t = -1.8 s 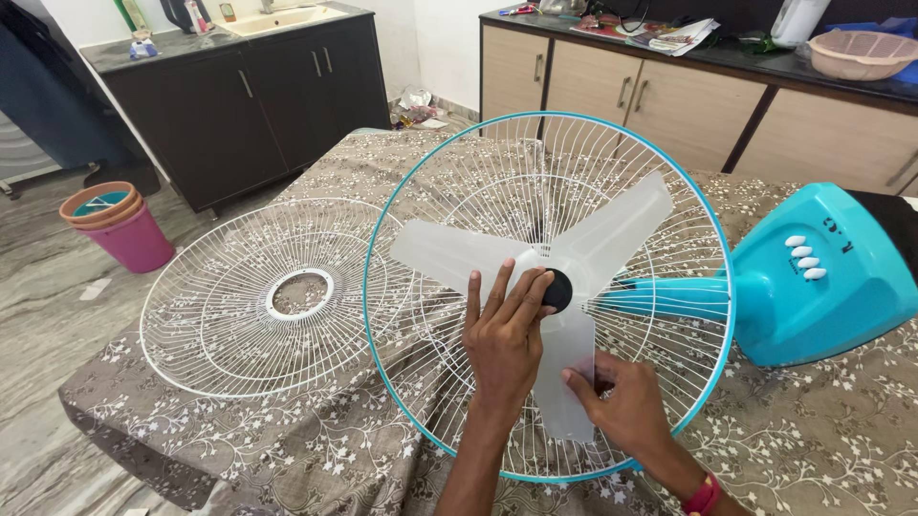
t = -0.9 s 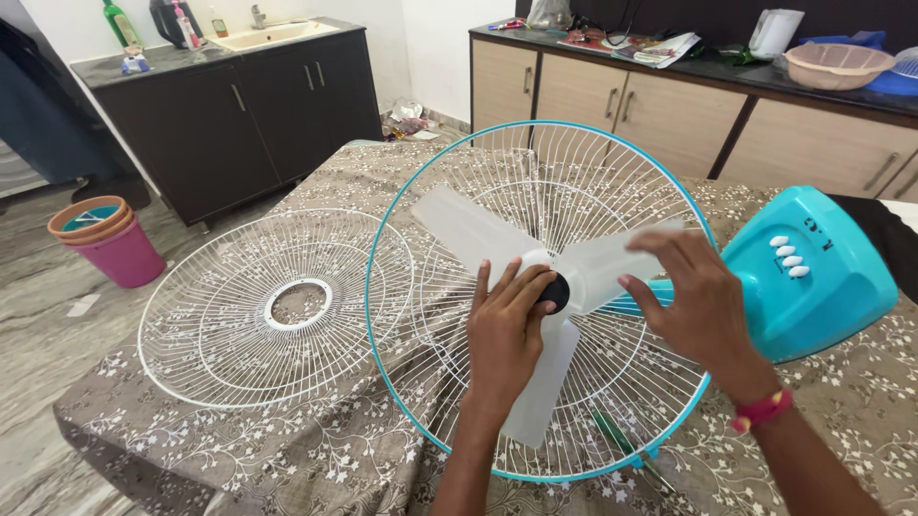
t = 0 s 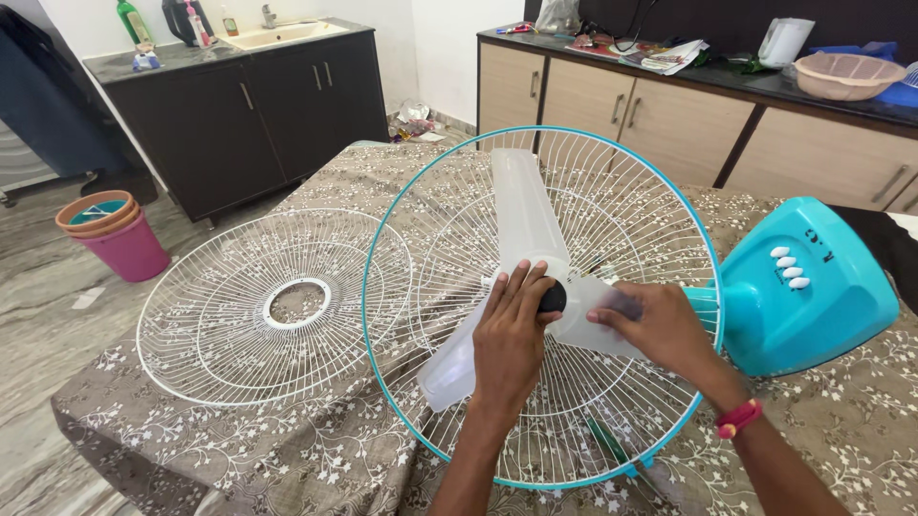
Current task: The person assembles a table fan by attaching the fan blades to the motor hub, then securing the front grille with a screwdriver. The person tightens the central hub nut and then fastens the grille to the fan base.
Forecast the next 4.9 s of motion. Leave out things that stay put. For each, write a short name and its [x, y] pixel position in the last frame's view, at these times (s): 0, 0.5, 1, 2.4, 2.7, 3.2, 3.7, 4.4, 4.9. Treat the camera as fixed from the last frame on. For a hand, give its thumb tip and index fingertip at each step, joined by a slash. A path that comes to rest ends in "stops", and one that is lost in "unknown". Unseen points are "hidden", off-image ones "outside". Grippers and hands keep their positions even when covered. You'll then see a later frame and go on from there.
left hand: [551, 307]/[548, 280] [551, 309]/[553, 283] [550, 308]/[553, 283] [549, 317]/[567, 295] [550, 308]/[537, 278] [551, 307]/[547, 280] [549, 309]/[550, 284] [540, 315]/[555, 291] [399, 332]/[394, 324]
right hand: [590, 316]/[603, 309] [582, 333]/[591, 333] [579, 349]/[583, 345] [608, 302]/[620, 293] [597, 300]/[606, 250] [594, 317]/[616, 282] [584, 354]/[591, 347] [543, 388]/[546, 388] [540, 478]/[552, 461]

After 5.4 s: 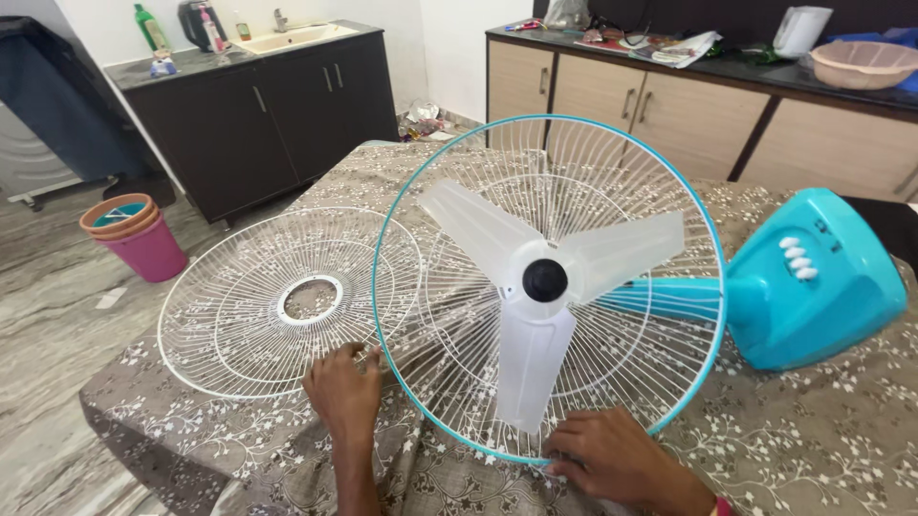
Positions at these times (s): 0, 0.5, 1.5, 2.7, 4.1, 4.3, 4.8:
white wire front grille: [298, 301] [294, 302] [397, 244] [486, 233] [544, 274] stops
left hand: [377, 350]/[360, 350] [341, 340]/[344, 336] [429, 376]/[434, 374] [325, 384]/[330, 368] [399, 321]/[378, 321] [400, 324]/[379, 322] [398, 331]/[377, 323]
right hand: [550, 473]/[553, 453] [543, 459]/[547, 438] [559, 380]/[555, 353] [815, 324]/[721, 258] [700, 278]/[725, 255] [699, 278]/[722, 252] [696, 279]/[718, 251]

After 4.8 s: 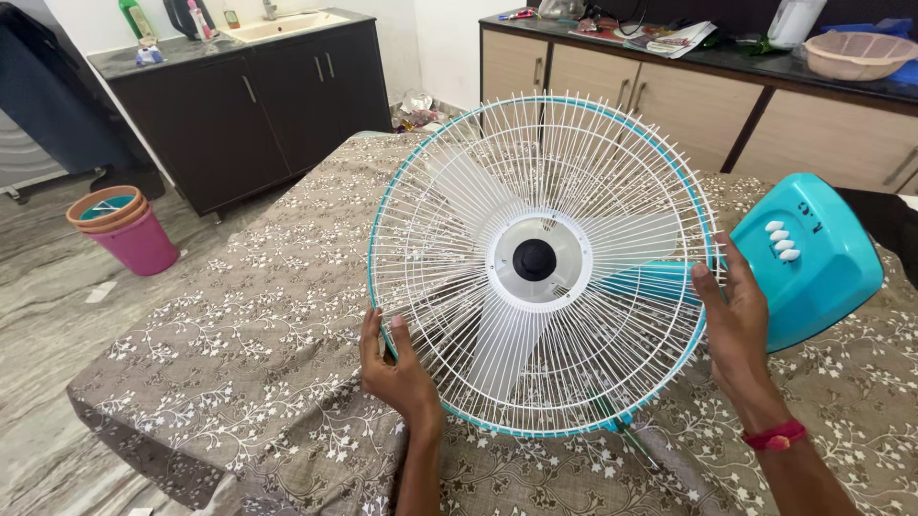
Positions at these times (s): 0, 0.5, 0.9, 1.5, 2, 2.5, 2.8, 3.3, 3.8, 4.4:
left hand: [397, 320]/[376, 312] [392, 326]/[377, 320] [397, 320]/[372, 309] [406, 324]/[391, 313] [403, 320]/[369, 310] [401, 276]/[363, 270] [416, 271]/[363, 262] [419, 186]/[373, 193] [473, 118]/[441, 119] [512, 115]/[483, 104]
right hand: [696, 265]/[717, 238] [685, 270]/[709, 234] [693, 268]/[710, 239] [702, 274]/[721, 239] [718, 262]/[689, 253] [716, 262]/[690, 255] [719, 262]/[697, 250] [717, 259]/[681, 257] [716, 259]/[680, 256] [712, 262]/[707, 239]

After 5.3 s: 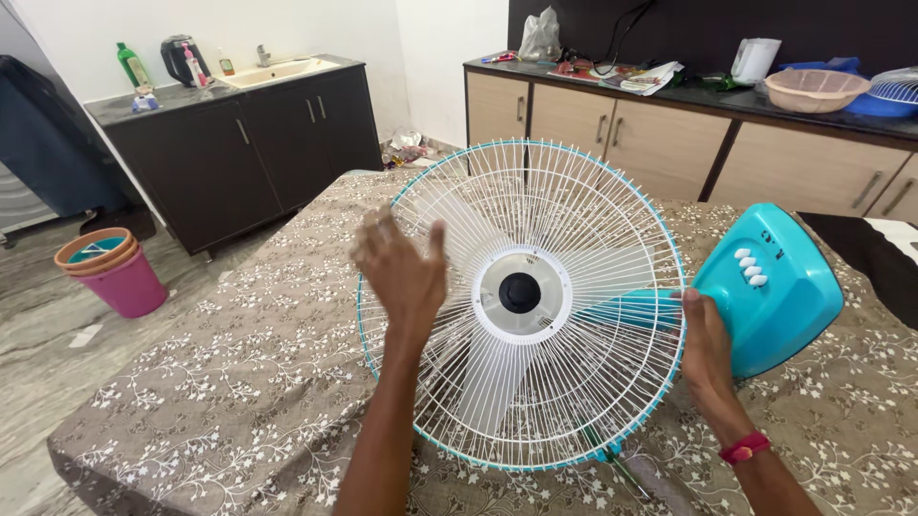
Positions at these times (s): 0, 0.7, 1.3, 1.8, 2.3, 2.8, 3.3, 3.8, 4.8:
translucent three-blade fan rotor: [519, 292] [519, 292] [519, 292] [519, 292] [519, 292] [519, 292] [519, 292] [526, 269] [531, 228]
white wire front grille: [521, 297] [526, 297] [525, 298] [530, 302] [529, 296] [524, 297] [521, 296] [528, 271] [532, 232]
turquoise table fan: [591, 304] [591, 304] [591, 304] [591, 304] [591, 304] [591, 304] [590, 304] [597, 293] [597, 270]
left hand: [439, 224]/[383, 210] [386, 304]/[356, 315] [398, 380]/[367, 358] [422, 398]/[379, 384] [436, 415]/[411, 420] [502, 445]/[483, 434] [453, 416]/[393, 412] [457, 380]/[394, 381] [582, 374]/[569, 389]
right hand: [693, 292]/[680, 300] [701, 292]/[682, 301] [631, 321]/[658, 262] [601, 413]/[608, 338] [614, 390]/[629, 327] [632, 435]/[655, 449] [615, 456]/[636, 452] [634, 406]/[627, 427] [621, 348]/[613, 370]

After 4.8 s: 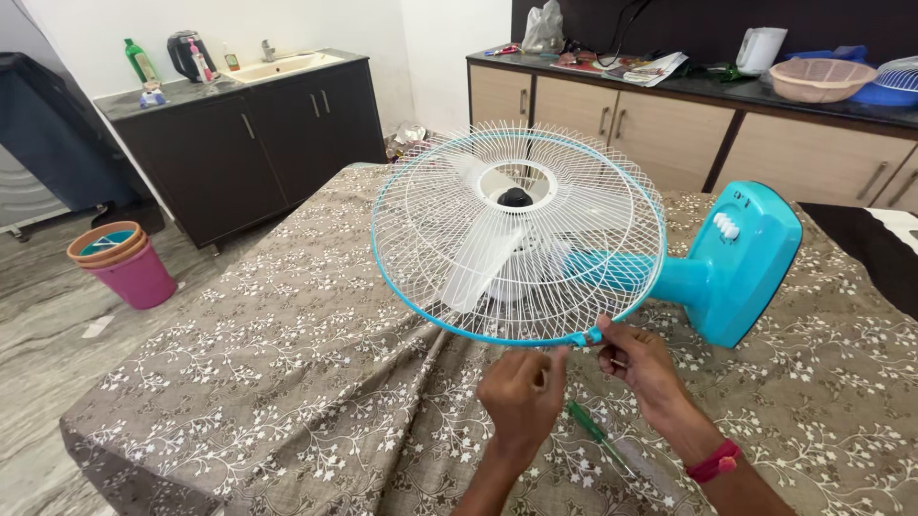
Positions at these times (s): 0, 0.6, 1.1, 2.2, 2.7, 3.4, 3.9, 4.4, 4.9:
translucent three-blade fan rotor: [515, 206] [510, 216] [506, 221] [509, 266] stops
white wire front grille: [518, 212] [513, 219] [509, 227] [510, 272] stops
turquoise table fan: [582, 249] [578, 257] [575, 258] [577, 274] stops
green-handled screwdriver: [597, 434] [597, 434] [590, 436] [615, 280] [569, 271] [560, 283] [565, 272] [558, 272] [559, 266]
left hand: [564, 347]/[552, 363] [573, 370]/[571, 360] [569, 376]/[567, 370] [599, 419]/[595, 390] [562, 348]/[537, 300] [561, 347]/[536, 301] [559, 287]/[541, 305] [558, 289]/[540, 316] [558, 287]/[542, 318]
right hand: [604, 323]/[596, 346] [590, 365]/[583, 379] [585, 441]/[597, 422] [641, 290]/[654, 266] [590, 276]/[584, 257] [574, 308]/[552, 287] [576, 284]/[574, 259] [576, 280]/[563, 258] [567, 282]/[566, 251]

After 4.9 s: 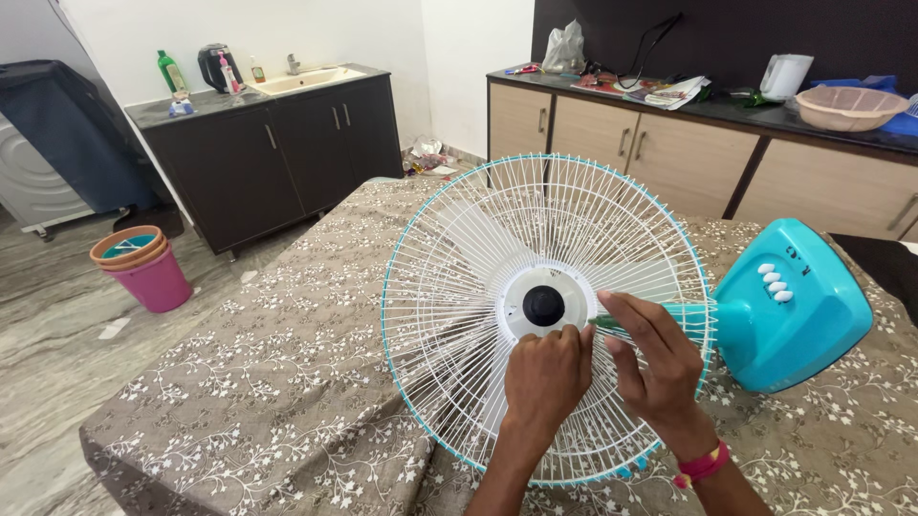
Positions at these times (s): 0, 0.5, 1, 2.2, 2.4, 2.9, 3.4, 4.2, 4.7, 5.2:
green-handled screwdriver: [604, 321] [594, 320] [592, 321] [589, 275] [593, 276] [601, 268] [604, 272] [586, 259] [559, 259] [548, 253]
left hand: [591, 329]/[571, 359] [589, 330]/[575, 315] [588, 334]/[586, 298] [590, 328]/[565, 280] [590, 331]/[567, 285] [589, 330]/[565, 283] [590, 331]/[565, 286] [590, 330]/[562, 289] [575, 334]/[525, 292] [574, 335]/[522, 295]
right hand: [604, 329]/[605, 298] [609, 327]/[597, 303] [598, 325]/[589, 301] [586, 280]/[596, 259] [576, 278]/[587, 249] [587, 269]/[602, 232] [592, 271]/[606, 234] [574, 262]/[589, 223] [553, 258]/[556, 220] [549, 255]/[534, 223]

